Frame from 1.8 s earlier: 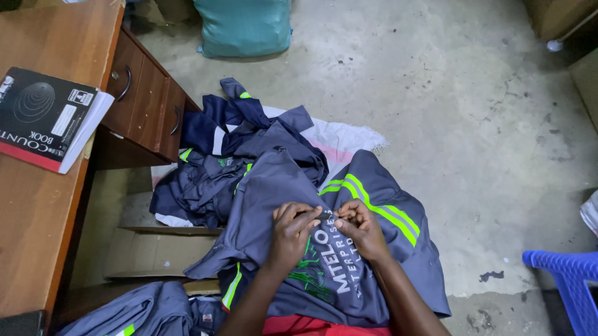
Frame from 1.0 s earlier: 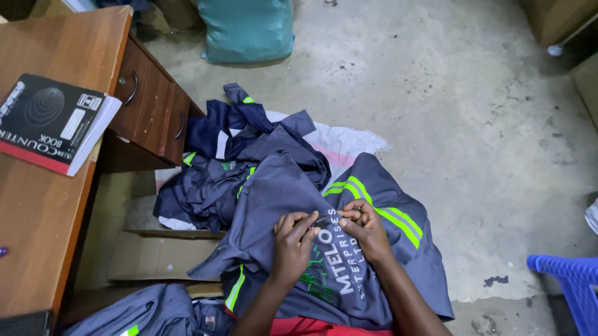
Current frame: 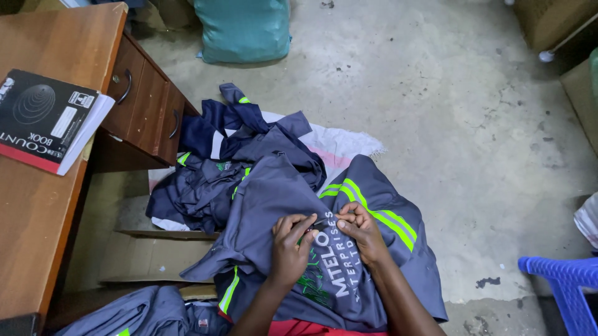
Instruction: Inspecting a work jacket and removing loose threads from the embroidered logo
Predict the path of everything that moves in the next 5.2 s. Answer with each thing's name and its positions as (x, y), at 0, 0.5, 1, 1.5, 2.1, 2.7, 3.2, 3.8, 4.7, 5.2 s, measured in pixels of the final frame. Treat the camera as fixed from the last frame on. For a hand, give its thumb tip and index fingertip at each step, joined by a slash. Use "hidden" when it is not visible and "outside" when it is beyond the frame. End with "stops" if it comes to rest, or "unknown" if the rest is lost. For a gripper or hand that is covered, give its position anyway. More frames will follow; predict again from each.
small thread snips: (318, 225) (320, 225) (316, 223) (317, 222) (322, 234) (322, 227) (322, 228) (300, 229) hidden hidden
left hand: (316, 235)/(316, 217) (320, 233)/(318, 216) (315, 230)/(313, 216) (314, 229)/(314, 216) (325, 240)/(324, 224) (322, 234)/(322, 219) (322, 234)/(323, 220) (301, 235)/(298, 220) (282, 228)/(279, 204) (286, 244)/(292, 244)
right hand: (340, 224)/(343, 213) (339, 224)/(343, 213) (338, 226)/(342, 214) (339, 222)/(340, 214) (341, 219)/(344, 219) (345, 214)/(345, 216) (344, 218)/(343, 220) (325, 246)/(344, 244) (345, 254)/(338, 253) (333, 252)/(336, 250)

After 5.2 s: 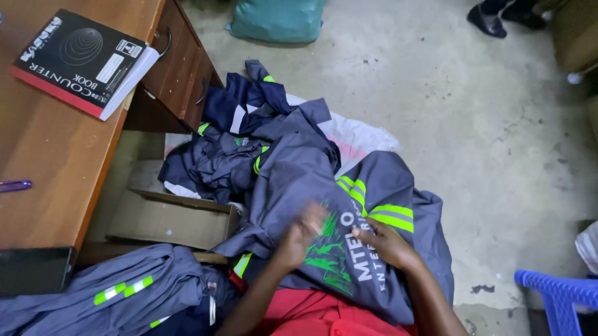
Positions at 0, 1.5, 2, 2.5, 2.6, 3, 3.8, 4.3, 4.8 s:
grey work jacket with embroidered logo: (345, 221) (337, 228) (336, 228) (339, 225) (336, 224) (348, 241) (346, 246) stops
small thread snips: hidden (310, 227) (315, 235) (319, 245) (321, 241) (322, 257) (340, 243) stops
left hand: (301, 224)/(306, 225) (309, 239)/(308, 216) (314, 247)/(313, 229) (322, 254)/(323, 235) (321, 253)/(321, 233) (331, 268)/(332, 240) (341, 254)/(340, 231) stops
right hand: (352, 237)/(353, 235) (329, 225)/(331, 224) (326, 227)/(327, 225) (325, 195)/(336, 176) (309, 205)/(322, 196) (355, 209)/(348, 214) (353, 215)/(347, 228) (355, 215)/(346, 226) (355, 217)/(352, 231)

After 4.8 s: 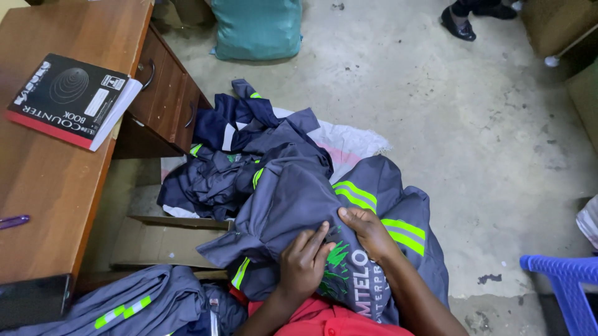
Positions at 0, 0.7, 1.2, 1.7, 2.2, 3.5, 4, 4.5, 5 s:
grey work jacket with embroidered logo: (337, 241) (335, 242) (334, 243) (335, 241) (333, 233) (346, 230) (346, 228) (342, 226) (341, 223)
small thread snips: (328, 234) (331, 238) (330, 235) (328, 233) (314, 215) (340, 242) (338, 239) (323, 235) (331, 242)
left hand: (331, 245)/(326, 224) (335, 249)/(328, 229) (332, 244)/(327, 226) (331, 243)/(324, 225) (319, 225)/(313, 210) (339, 248)/(339, 235) (337, 247)/(337, 233) (330, 243)/(323, 226) (336, 248)/(332, 233)
right hand: (343, 212)/(341, 226) (346, 209)/(338, 222) (343, 210)/(340, 226) (343, 209)/(334, 219) (337, 249)/(344, 223) (358, 210)/(350, 212) (357, 208)/(346, 213) (352, 239)/(361, 214) (351, 230)/(341, 216)

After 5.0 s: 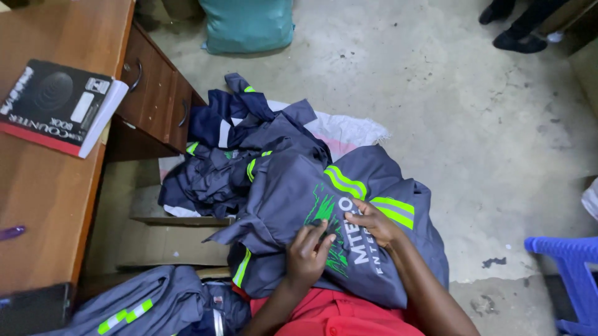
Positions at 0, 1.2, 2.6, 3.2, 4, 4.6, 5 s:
small thread snips: (326, 231) (330, 220) (338, 225) (338, 223) (343, 222) (346, 221) (341, 219)
left hand: (332, 237)/(327, 223) (331, 228)/(328, 213) (342, 235)/(341, 215) (339, 232)/(341, 216) (344, 232)/(342, 213) (347, 231)/(344, 212) (342, 226)/(343, 211)
right hand: (347, 218)/(337, 205) (348, 214)/(339, 200) (357, 204)/(353, 211) stops

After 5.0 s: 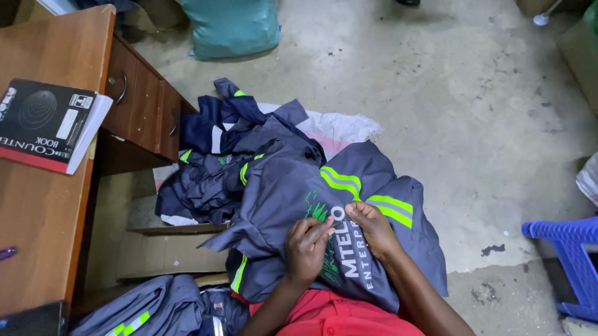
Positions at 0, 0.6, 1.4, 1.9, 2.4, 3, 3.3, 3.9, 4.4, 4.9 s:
grey work jacket with embroidered logo: (328, 222) (327, 221) (324, 209) (333, 206) (324, 207) (322, 211) stops
small thread snips: (331, 225) (331, 223) (318, 210) (317, 220) (325, 236) (321, 232) stops
left hand: (332, 232)/(332, 217) (331, 229)/(332, 216) (327, 228)/(323, 211) (320, 230)/(320, 210) (328, 244)/(327, 227) (321, 240)/(321, 223) (322, 241)/(321, 223) (323, 242)/(323, 224) (323, 239)/(325, 225) (325, 237)/(325, 223)
right hand: (349, 210)/(346, 213) (349, 208)/(343, 213) (330, 314)/(334, 309) (349, 241)/(366, 212) (348, 212)/(341, 212) (345, 215)/(336, 208) (345, 215)/(338, 210) (343, 217)/(338, 213) stops

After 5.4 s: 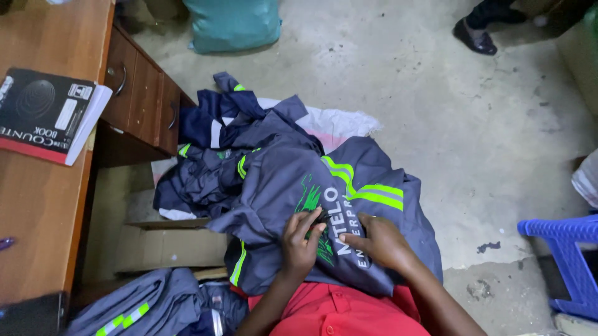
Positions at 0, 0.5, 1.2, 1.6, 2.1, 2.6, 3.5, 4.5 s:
grey work jacket with embroidered logo: (323, 211) (324, 196) (330, 199) (328, 198) stops
small thread snips: (320, 219) (338, 231) (332, 225) (336, 225) (335, 223) (332, 222) (322, 219) (326, 216)
left hand: (323, 227)/(320, 210) (339, 239)/(341, 222) (333, 234)/(332, 217) (335, 232)/(336, 216) (332, 229)/(335, 216) (329, 228)/(332, 214) (321, 227)/(324, 212) (326, 221)/(329, 212)
right hand: (345, 239)/(359, 233) (353, 198)/(345, 196) (351, 212)/(345, 203) (350, 211)/(347, 205) (349, 210)/(345, 207) (348, 209)/(344, 206) (339, 204)/(338, 198) (337, 199)/(332, 194)

